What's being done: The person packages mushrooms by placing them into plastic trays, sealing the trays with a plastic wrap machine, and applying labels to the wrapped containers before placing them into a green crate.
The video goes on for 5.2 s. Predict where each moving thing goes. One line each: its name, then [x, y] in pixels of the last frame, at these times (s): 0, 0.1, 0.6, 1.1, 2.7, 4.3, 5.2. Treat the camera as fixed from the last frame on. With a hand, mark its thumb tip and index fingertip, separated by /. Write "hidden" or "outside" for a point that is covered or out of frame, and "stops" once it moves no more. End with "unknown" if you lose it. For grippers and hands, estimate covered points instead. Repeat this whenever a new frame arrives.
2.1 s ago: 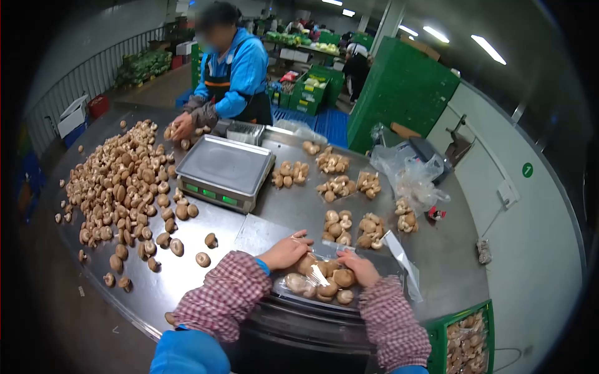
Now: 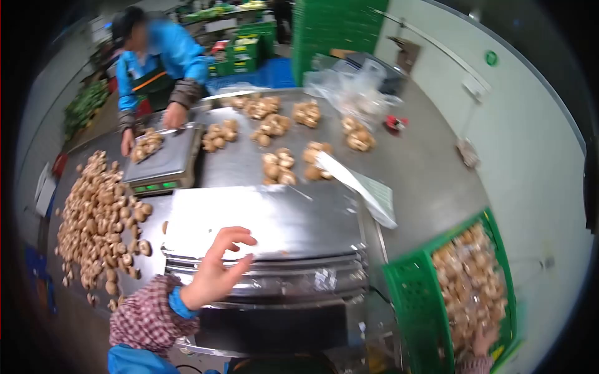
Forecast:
clear tray of mushrooms: [482, 313] [470, 300] hidden hidden hidden hidden hidden
clear tray of mushrooms: [278, 168] [278, 168] [278, 168] [252, 140] [245, 231] outside [486, 339]
clear tray of mushrooms: [147, 145] [147, 145] [147, 145] [147, 145] [147, 145] [147, 145] [177, 197]
left hand: [248, 260]/[249, 244] [204, 221]/[203, 204] [249, 170]/[251, 171] [243, 132]/[249, 128] [209, 192]/[221, 187] [232, 365]/[253, 367] [185, 185]/[190, 182]
right hand: [483, 326]/[494, 317] [483, 299]/[495, 286] [294, 168]/[296, 165] [267, 153]/[271, 151] [279, 186]/[277, 182] [292, 372]/[285, 370] [507, 332]/[518, 336]

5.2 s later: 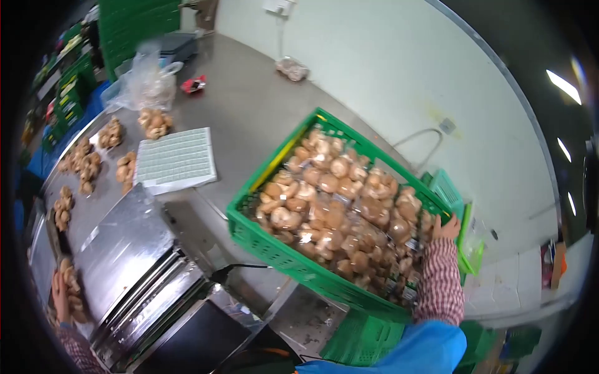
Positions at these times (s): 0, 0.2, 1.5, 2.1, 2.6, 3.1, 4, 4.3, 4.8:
clear tray of mushrooms: [418, 234] [400, 218] hidden hidden hidden hidden hidden hidden hidden
clear tray of mushrooms: [71, 290] [94, 284] [119, 269] [159, 352] [180, 344] outside [330, 233] [381, 206] [397, 247]
clear tray of mushrooms: hidden hidden hidden hidden hidden hidden [65, 287] [66, 285] [97, 273]
left hand: [60, 279]/[62, 273] [85, 282]/[79, 264] [73, 264]/[78, 254] [109, 360]/[129, 362] [139, 372]/[142, 371] outside [63, 277]/[49, 265] [67, 285]/[53, 266] [105, 296]/[92, 260]
right hand: [437, 216]/[456, 214] [412, 196]/[409, 188] [95, 239]/[99, 239] [136, 320]/[149, 329] [201, 324]/[210, 329] outside [373, 255]/[382, 223] [402, 237]/[409, 216] [409, 249]/[411, 236]

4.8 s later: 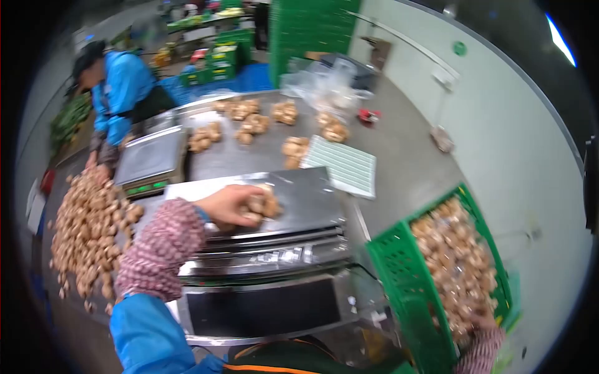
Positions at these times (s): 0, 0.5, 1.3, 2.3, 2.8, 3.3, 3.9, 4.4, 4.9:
clear tray of mushrooms: [257, 204] [242, 212] [239, 212] [252, 302] [257, 359] [495, 345] [471, 320] hidden hidden
strip of product labels: hidden hidden hidden hidden hidden hidden [229, 350] [187, 348] outside
left hand: [255, 224]/[266, 192] [197, 265]/[183, 265] [220, 188]/[224, 187] [202, 291]/[207, 293] [245, 340]/[249, 343] [336, 356]/[337, 353] [242, 353]/[223, 346] [185, 345]/[189, 341] outside
right hand: [476, 311]/[481, 302] [318, 249]/[331, 249] [262, 192]/[258, 190] [320, 290]/[318, 297] [276, 356]/[265, 358] [524, 324]/[521, 321] [468, 338]/[482, 330] outside outside

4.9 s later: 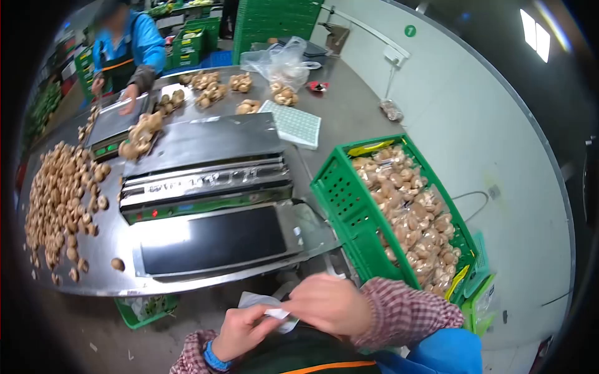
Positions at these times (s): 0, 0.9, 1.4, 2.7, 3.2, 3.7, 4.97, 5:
strip of product labels: [269, 310] [395, 190] [350, 195] [403, 203] [387, 192] [405, 232] [433, 243] [422, 267]
green and white product label: hidden hidden hidden hidden hidden [440, 194] [409, 234] [409, 234]
left hand: [283, 321]/[276, 299] [390, 191]/[384, 189] [346, 209]/[347, 190] [395, 214]/[391, 213] [392, 210]/[384, 179] [400, 241]/[395, 241] [428, 253]/[423, 249] [424, 262]/[417, 259]
right hand: [295, 312]/[288, 304] [408, 175]/[399, 157] [382, 165]/[387, 152] [429, 192]/[406, 179] [426, 176]/[432, 168] [454, 186]/[452, 185] [452, 242]/[453, 226] [457, 240]/[459, 227]

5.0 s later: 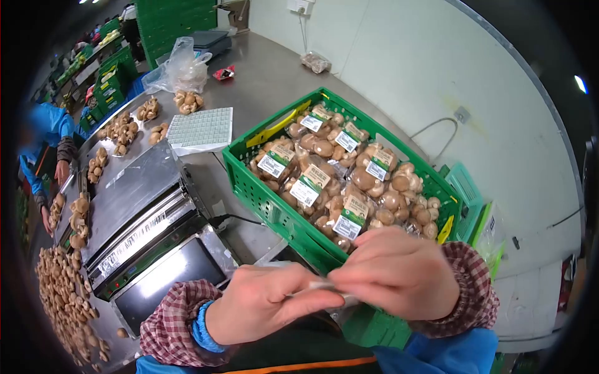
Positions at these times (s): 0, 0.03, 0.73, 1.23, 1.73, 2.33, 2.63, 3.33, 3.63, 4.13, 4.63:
strip of product labels: [326, 290] [323, 317] [393, 301] [215, 341] [392, 340] [340, 303] [339, 284] [402, 290] [390, 290] [381, 316] [303, 331]
green and white product label: hidden hidden [442, 243] [383, 242] stops
green and white product label: hidden hidden hidden hidden hidden hidden [429, 176] [412, 191] stops
green and white product label: hidden hidden hidden hidden hidden hidden hidden [455, 233] [433, 217] [436, 221] [436, 221]
left hand: [322, 303]/[319, 294] [323, 312]/[317, 303] [383, 334]/[375, 325] outside/[234, 373] [476, 369]/[526, 300] [342, 312]/[343, 304] [340, 297]/[341, 280] [394, 309]/[390, 300] [384, 311]/[392, 282] [378, 315]/[377, 309] [291, 339]/[289, 321]
right hand: [362, 283]/[357, 260] [372, 278]/[368, 260] [467, 227]/[463, 224] [392, 264]/[389, 234] [341, 360]/[323, 340] [358, 315]/[352, 296] [436, 177]/[436, 170] [464, 224]/[462, 214] [435, 212]/[444, 187] [434, 296]/[427, 277] [426, 266]/[428, 252]

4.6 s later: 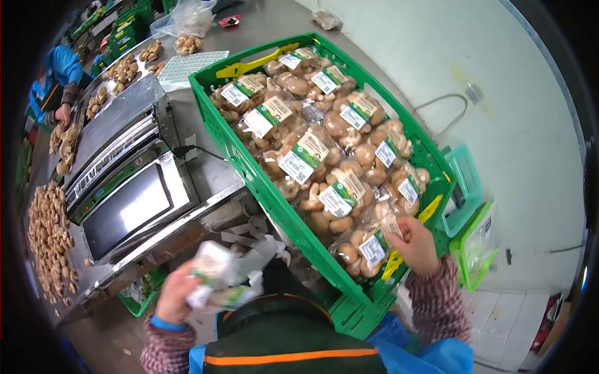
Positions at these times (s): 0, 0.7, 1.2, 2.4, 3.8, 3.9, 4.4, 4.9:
strip of product labels: [217, 276] [108, 318] [112, 290] hidden hidden hidden hidden hidden
sheet of small green stickers: [190, 69] [190, 69] [190, 69] [88, 30] [32, 199] [32, 188] [50, 158] [70, 125]
left hand: [200, 279]/[206, 260] [103, 316]/[103, 314] [103, 282]/[110, 286] unknown
right hand: [391, 242]/[397, 225] [160, 253]/[149, 242] [96, 222]/[93, 212] outside unknown

